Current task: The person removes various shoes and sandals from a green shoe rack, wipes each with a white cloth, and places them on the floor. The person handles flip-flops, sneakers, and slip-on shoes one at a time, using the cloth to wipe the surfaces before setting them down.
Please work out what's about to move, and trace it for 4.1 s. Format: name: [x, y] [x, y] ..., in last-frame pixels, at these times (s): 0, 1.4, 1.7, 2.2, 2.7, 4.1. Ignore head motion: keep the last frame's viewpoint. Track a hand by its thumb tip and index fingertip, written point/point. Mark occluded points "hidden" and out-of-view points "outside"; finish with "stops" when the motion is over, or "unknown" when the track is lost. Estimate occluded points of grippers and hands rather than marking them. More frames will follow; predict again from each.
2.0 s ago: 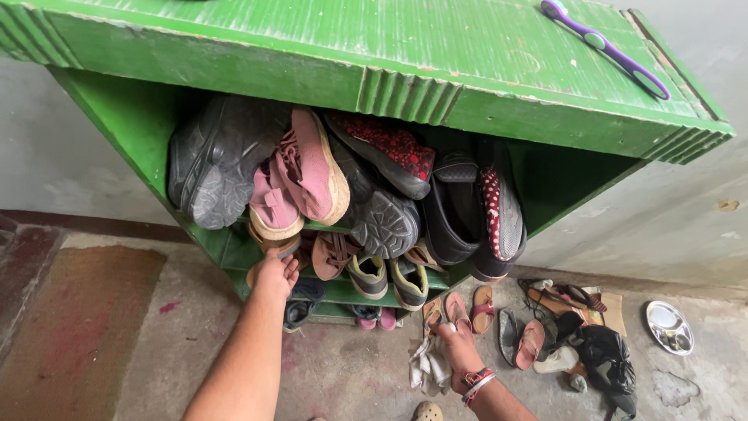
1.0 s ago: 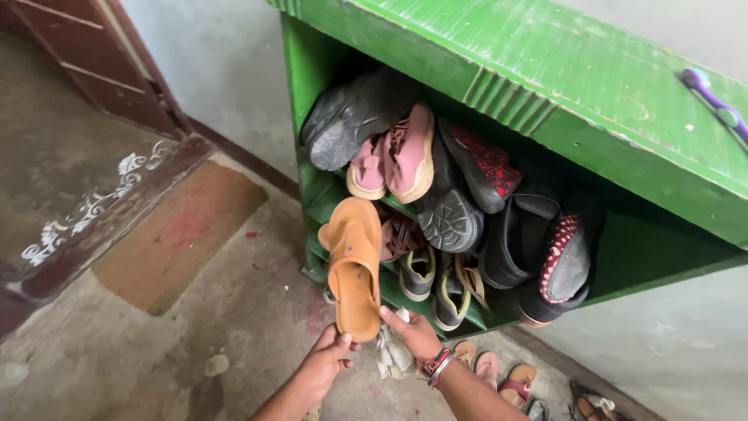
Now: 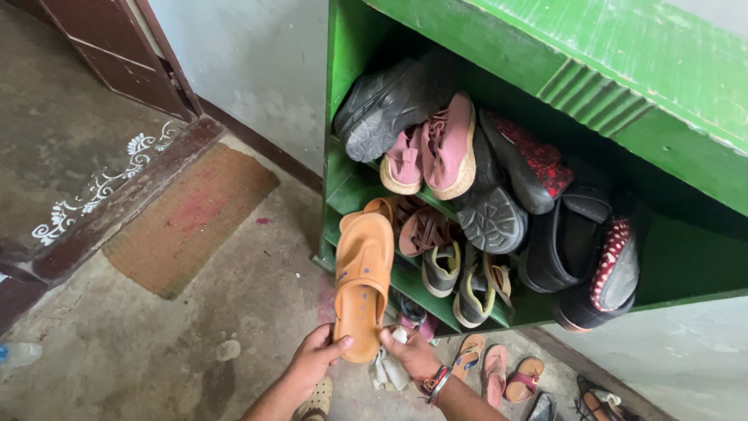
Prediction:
white cloth: [389, 367] [350, 272] [351, 267] [340, 267] [336, 269] [409, 360]
tan toe-post sandal: [362, 284] [318, 273] [316, 274] [304, 273] [299, 271] [322, 269]
tan toe-post sandal: [376, 212] [367, 218] [365, 217] [362, 218] [356, 214] [401, 276]
left hand: [349, 340]/[350, 334] [312, 317]/[314, 312] [313, 318]/[313, 313] [306, 317]/[307, 311] [296, 311]/[297, 303] [306, 315]/[311, 313]
right hand: [383, 333]/[377, 338] [360, 238]/[352, 247] [359, 240]/[352, 246] [352, 240]/[358, 247] [350, 239]/[350, 244] [403, 327]/[400, 320]

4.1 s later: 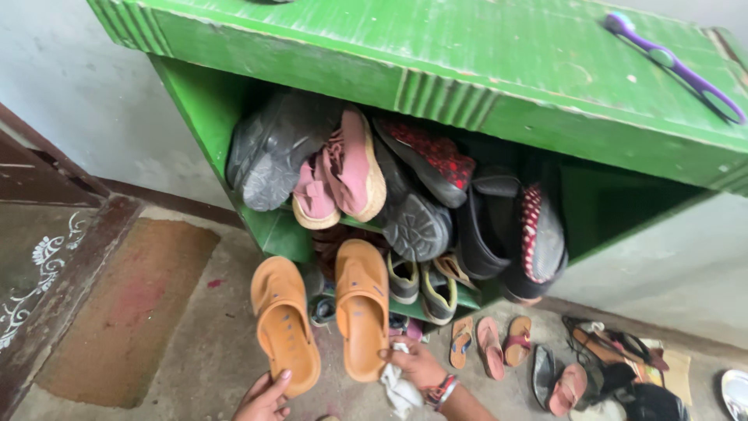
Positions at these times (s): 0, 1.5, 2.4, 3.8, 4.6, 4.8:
white cloth: [400, 386] outside [565, 419] [556, 390] [589, 362] [594, 346]
tan toe-post sandal: [285, 324] [438, 378] [453, 365] [449, 338] stops
tan toe-post sandal: [362, 309] [547, 362] [515, 384] [480, 334] stops
left hand: [286, 375]/[291, 369] outside [497, 358]/[494, 371] [519, 363]/[517, 366] [586, 351]/[576, 353] [584, 332]/[573, 330]
right hand: [384, 354]/[380, 347] [611, 411]/[607, 418] [559, 387]/[557, 396] [548, 362]/[545, 365] [595, 324]/[592, 316] [607, 323]/[589, 323]

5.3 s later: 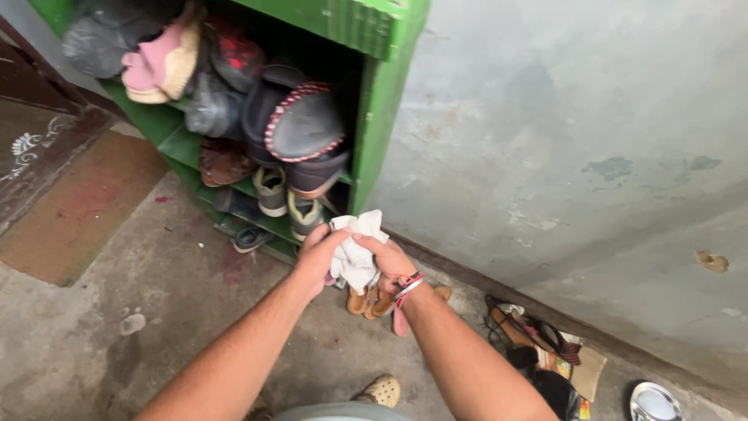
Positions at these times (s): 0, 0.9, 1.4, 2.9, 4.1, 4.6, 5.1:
white cloth: [355, 250] [178, 205] [173, 180] [84, 106] [49, 52] [52, 62] [49, 67]
black laceless leather shoe: [111, 33] [111, 33] [111, 33] [116, 29] [92, 9] [84, 19] [85, 23]
left hand: [346, 231]/[347, 233] [156, 196]/[161, 188] [128, 147]/[141, 149] [70, 40]/[60, 33] [32, 37]/[48, 17] [27, 48]/[56, 45] [22, 49]/[51, 43]
right hand: [357, 236]/[348, 230] [175, 197]/[180, 179] [170, 160]/[170, 159] [84, 89]/[89, 86] [69, 37]/[72, 40] [27, 60]/[50, 26] [29, 60]/[64, 43]

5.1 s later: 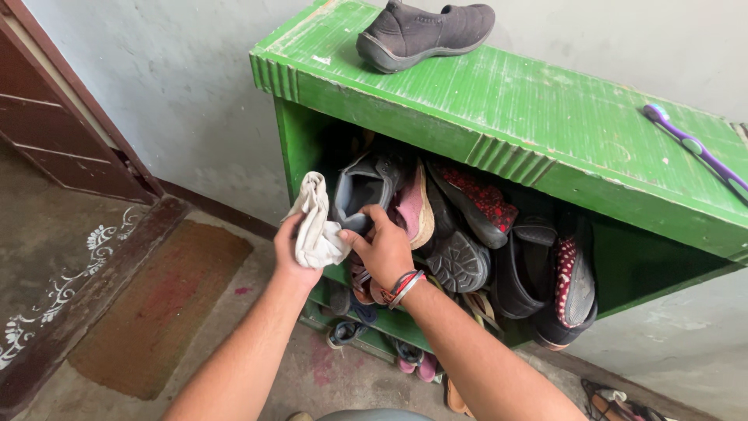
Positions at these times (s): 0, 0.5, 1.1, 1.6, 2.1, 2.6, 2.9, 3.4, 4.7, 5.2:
white cloth: [314, 225] [322, 220] [327, 235] [328, 263] [350, 310] [328, 381] [359, 408] outside outside outside
black laceless leather shoe: [367, 189] [379, 198] [376, 213] [378, 218] [383, 246] [364, 338] [392, 401] outside outside outside
left hand: [298, 212]/[314, 201] [308, 207]/[325, 197] [318, 216]/[339, 206] [320, 243]/[336, 227] [343, 280]/[349, 265] [310, 365]/[324, 353] [357, 387]/[377, 388] outside outside outside
right hand: [341, 236]/[362, 215] [358, 249]/[380, 238] [371, 299]/[387, 277] [400, 319]/[413, 302] [434, 351]/[449, 331] [429, 411]/[425, 376] outside/[412, 393] outside outside outside

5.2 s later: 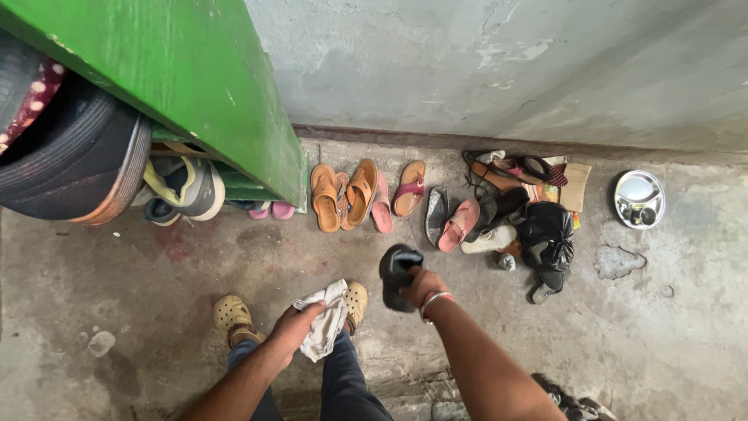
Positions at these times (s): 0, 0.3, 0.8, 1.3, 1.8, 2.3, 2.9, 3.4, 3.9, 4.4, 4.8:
white cloth: [324, 320] [326, 319] [332, 313] [326, 314] [313, 300] [316, 293] [315, 300] [315, 299] [317, 291] [304, 295] [233, 333]
black laceless leather shoe: [400, 276] [413, 234] [331, 246] [331, 246] [331, 246] [331, 246] [342, 246] [363, 247] [386, 193] [392, 216] [392, 216]
left hand: [320, 303]/[325, 309] [322, 303]/[328, 309] [330, 297]/[335, 300] [322, 299]/[330, 302] [310, 285]/[316, 289] [314, 280]/[313, 287] [313, 290]/[313, 300] [313, 289]/[309, 304] [314, 281]/[314, 295] [301, 285]/[303, 288] [218, 297]/[224, 286]
right hand: [402, 292]/[410, 274] [412, 263]/[423, 247] [382, 302]/[388, 294] [381, 299]/[388, 292] [358, 290]/[365, 285] [344, 274]/[349, 267] [349, 256]/[349, 250] [370, 255]/[375, 257] [383, 212]/[382, 214] [320, 274]/[315, 276] [228, 304]/[236, 296]

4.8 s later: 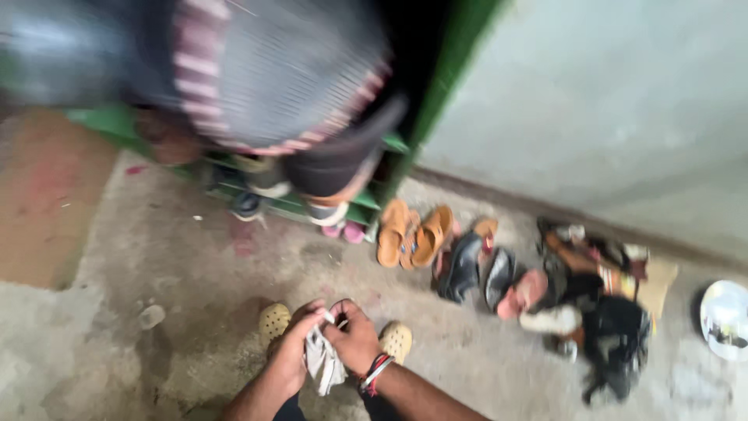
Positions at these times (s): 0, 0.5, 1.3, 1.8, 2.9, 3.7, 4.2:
white cloth: [324, 355] [189, 371] [33, 305] [32, 260] outside outside [30, 242]
left hand: [315, 316]/[319, 306] [170, 309]/[197, 312] [39, 263]/[78, 261] [49, 218]/[81, 220] outside outside/[11, 207] [31, 195]/[59, 202]
right hand: [326, 325]/[333, 318] [150, 371]/[172, 320] outside/[24, 275] outside outside [92, 215]/[132, 195] outside/[64, 169]

